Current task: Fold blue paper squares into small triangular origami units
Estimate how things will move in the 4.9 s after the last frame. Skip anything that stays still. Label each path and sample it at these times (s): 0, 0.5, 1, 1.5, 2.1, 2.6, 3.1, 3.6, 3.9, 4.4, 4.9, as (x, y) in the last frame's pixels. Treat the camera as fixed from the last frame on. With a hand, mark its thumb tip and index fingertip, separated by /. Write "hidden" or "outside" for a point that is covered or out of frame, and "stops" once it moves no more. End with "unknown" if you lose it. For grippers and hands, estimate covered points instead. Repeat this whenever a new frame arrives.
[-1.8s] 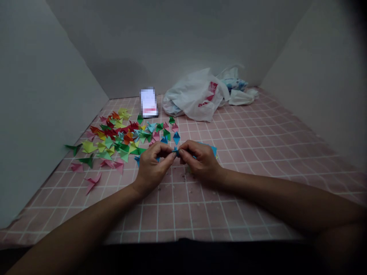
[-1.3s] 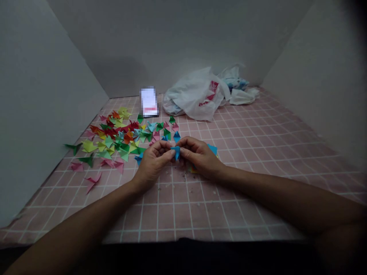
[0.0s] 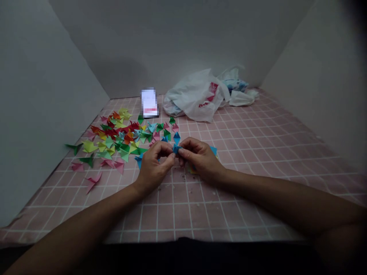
left hand: (174, 154)/(171, 156) (176, 155)/(173, 152) (177, 154)/(178, 154) (178, 154)/(178, 157) (177, 151)/(174, 153) (177, 149)/(173, 152) (178, 151)/(171, 155) (177, 150)/(173, 151) (181, 154)/(178, 154) (182, 155)/(179, 156) (180, 156)/(181, 158)
right hand: (177, 151)/(180, 152) (177, 152)/(180, 154) (178, 150)/(181, 152) (177, 150)/(182, 152) (178, 148)/(184, 151) (177, 153)/(182, 157) (176, 155)/(181, 159) (176, 152)/(180, 159) (178, 149)/(182, 151) stops

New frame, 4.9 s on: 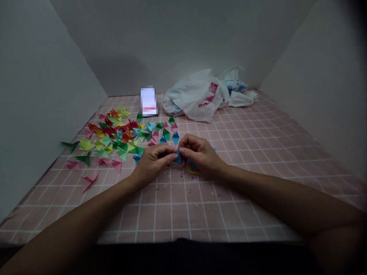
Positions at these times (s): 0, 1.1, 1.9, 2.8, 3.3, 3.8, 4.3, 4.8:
small folded blue paper: (178, 157) (177, 159) (170, 159) (174, 150) (174, 149) (174, 148) (179, 154) (178, 156)
left hand: (179, 156)/(180, 157) (178, 155)/(178, 157) (173, 151)/(171, 157) (180, 151)/(173, 151) (177, 150)/(172, 158) (178, 153)/(172, 159) (181, 160)/(173, 164) (179, 160)/(172, 163)
right hand: (176, 151)/(181, 151) (175, 152)/(178, 152) (173, 162)/(181, 167) (174, 158)/(179, 163) (176, 154)/(181, 161) (174, 152)/(180, 159) (175, 147)/(181, 157) (175, 148)/(178, 155)

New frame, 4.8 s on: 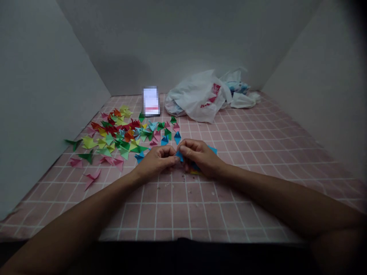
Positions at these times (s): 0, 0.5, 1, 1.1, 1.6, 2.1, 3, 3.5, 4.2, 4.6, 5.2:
left hand: (181, 159)/(173, 162) (180, 156)/(173, 160) (179, 151)/(176, 157) (179, 151)/(176, 156) (179, 151)/(176, 156) (179, 150)/(175, 155) (179, 152)/(174, 156) (178, 153)/(173, 157) (182, 156)/(179, 157) stops
right hand: (177, 148)/(180, 155) (178, 151)/(180, 152) (178, 154)/(181, 159) (178, 153)/(181, 159) (177, 152)/(182, 159) (176, 153)/(181, 158) (176, 156)/(181, 160) (175, 158)/(182, 162) (177, 151)/(183, 157) (179, 155)/(180, 152) (178, 153)/(182, 152)

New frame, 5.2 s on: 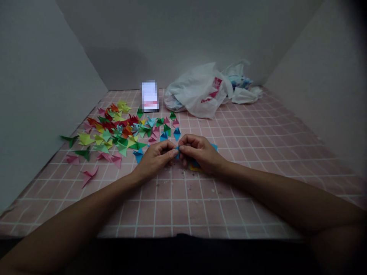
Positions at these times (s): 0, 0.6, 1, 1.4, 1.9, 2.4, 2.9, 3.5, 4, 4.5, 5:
small folded blue paper: (178, 151) (176, 153) (176, 153) (176, 154) (176, 153) (177, 152) (175, 144) (176, 144) (176, 142) (177, 143) (176, 149)
left hand: (181, 151)/(176, 155) (180, 148)/(175, 155) (180, 149)/(175, 154) (179, 149)/(175, 154) (179, 149)/(174, 154) (180, 152)/(176, 155) (177, 146)/(173, 150) (178, 147)/(173, 153) (177, 146)/(173, 143) (178, 149)/(172, 146) (176, 146)/(170, 142)

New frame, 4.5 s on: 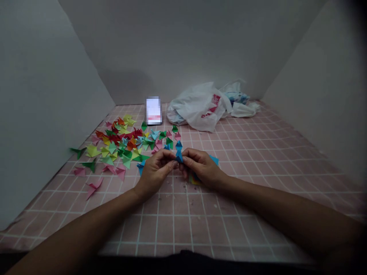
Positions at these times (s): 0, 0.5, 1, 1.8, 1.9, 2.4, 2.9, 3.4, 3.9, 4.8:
small folded blue paper: (179, 157) (178, 162) (178, 164) (178, 164) (178, 164) (181, 162) (179, 161) (175, 164) (180, 160) (178, 165)
right hand: (179, 158)/(183, 165) (180, 160)/(181, 166) (180, 161)/(181, 166) (182, 160)/(180, 159) (180, 161)/(180, 157) (181, 158)/(185, 159) (179, 164)/(183, 165) (182, 166)/(184, 171) (181, 164)/(184, 165) (179, 167)/(182, 166)

